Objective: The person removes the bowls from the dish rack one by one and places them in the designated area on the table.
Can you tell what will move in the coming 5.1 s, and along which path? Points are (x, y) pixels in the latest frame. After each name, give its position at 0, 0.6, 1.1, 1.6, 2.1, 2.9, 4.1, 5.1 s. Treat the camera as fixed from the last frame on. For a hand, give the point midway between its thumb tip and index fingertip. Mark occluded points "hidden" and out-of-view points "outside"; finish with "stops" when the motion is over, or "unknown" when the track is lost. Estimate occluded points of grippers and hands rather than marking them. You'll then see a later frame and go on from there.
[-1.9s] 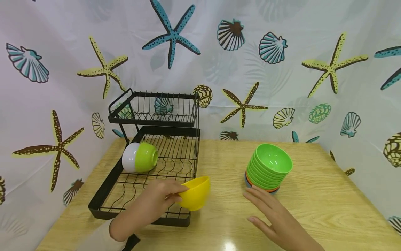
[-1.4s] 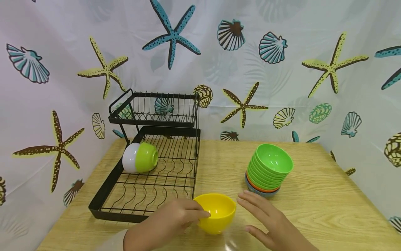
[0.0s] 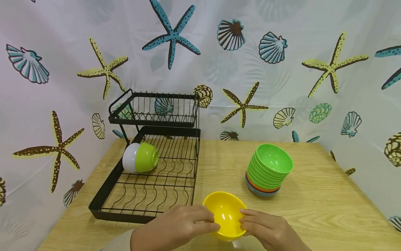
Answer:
yellow bowl: (225, 215) (248, 189) (277, 153) (278, 154) stops
left hand: (216, 227) (204, 201) (186, 192) (186, 194) (186, 195) (186, 197) (156, 148) (150, 147)
right hand: (241, 225) (264, 201) (282, 169) (282, 164) (280, 169) (276, 166) (261, 195) (254, 202)

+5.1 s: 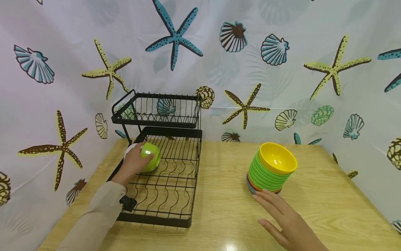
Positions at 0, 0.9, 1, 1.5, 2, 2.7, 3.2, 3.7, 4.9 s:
lime green bowl: (149, 158) (150, 156) (150, 156) (151, 157) (156, 155) (166, 158) (186, 175) (214, 212) (226, 217)
left hand: (152, 147) (149, 152) (148, 153) (149, 153) (153, 151) (162, 155) (180, 175) (203, 213) (215, 227)
right hand: (255, 203) (252, 204) (251, 204) (252, 203) (253, 202) (252, 201) (250, 200) (245, 208) (242, 225)

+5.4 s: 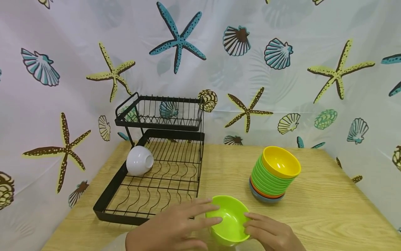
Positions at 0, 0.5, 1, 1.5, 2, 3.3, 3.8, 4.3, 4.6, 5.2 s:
lime green bowl: (228, 220) (247, 193) (288, 153) (284, 158) stops
left hand: (215, 226) (196, 205) (190, 207) unknown
right hand: (245, 228) (263, 206) (295, 167) (291, 171) (288, 171) (261, 204) (257, 205) (254, 207) stops

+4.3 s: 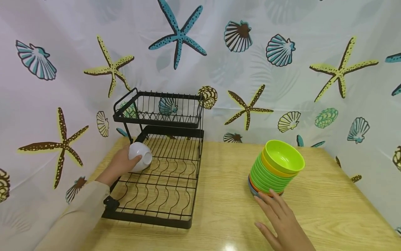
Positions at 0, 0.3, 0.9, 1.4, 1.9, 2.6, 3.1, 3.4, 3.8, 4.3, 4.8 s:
white bowl: (139, 157) (140, 157) (141, 157) (143, 156) (147, 153) (158, 169) (184, 192) (202, 208) (218, 218) (226, 218) (227, 217)
left hand: (140, 148) (139, 149) (141, 154) (141, 156) (146, 152) (155, 165) (178, 187) (193, 204) (208, 219) (214, 224) (215, 221)
right hand: (252, 205) (251, 205) (252, 206) (252, 207) (251, 208) (249, 207) (247, 206) (244, 210) (238, 224) (241, 231) (241, 231)

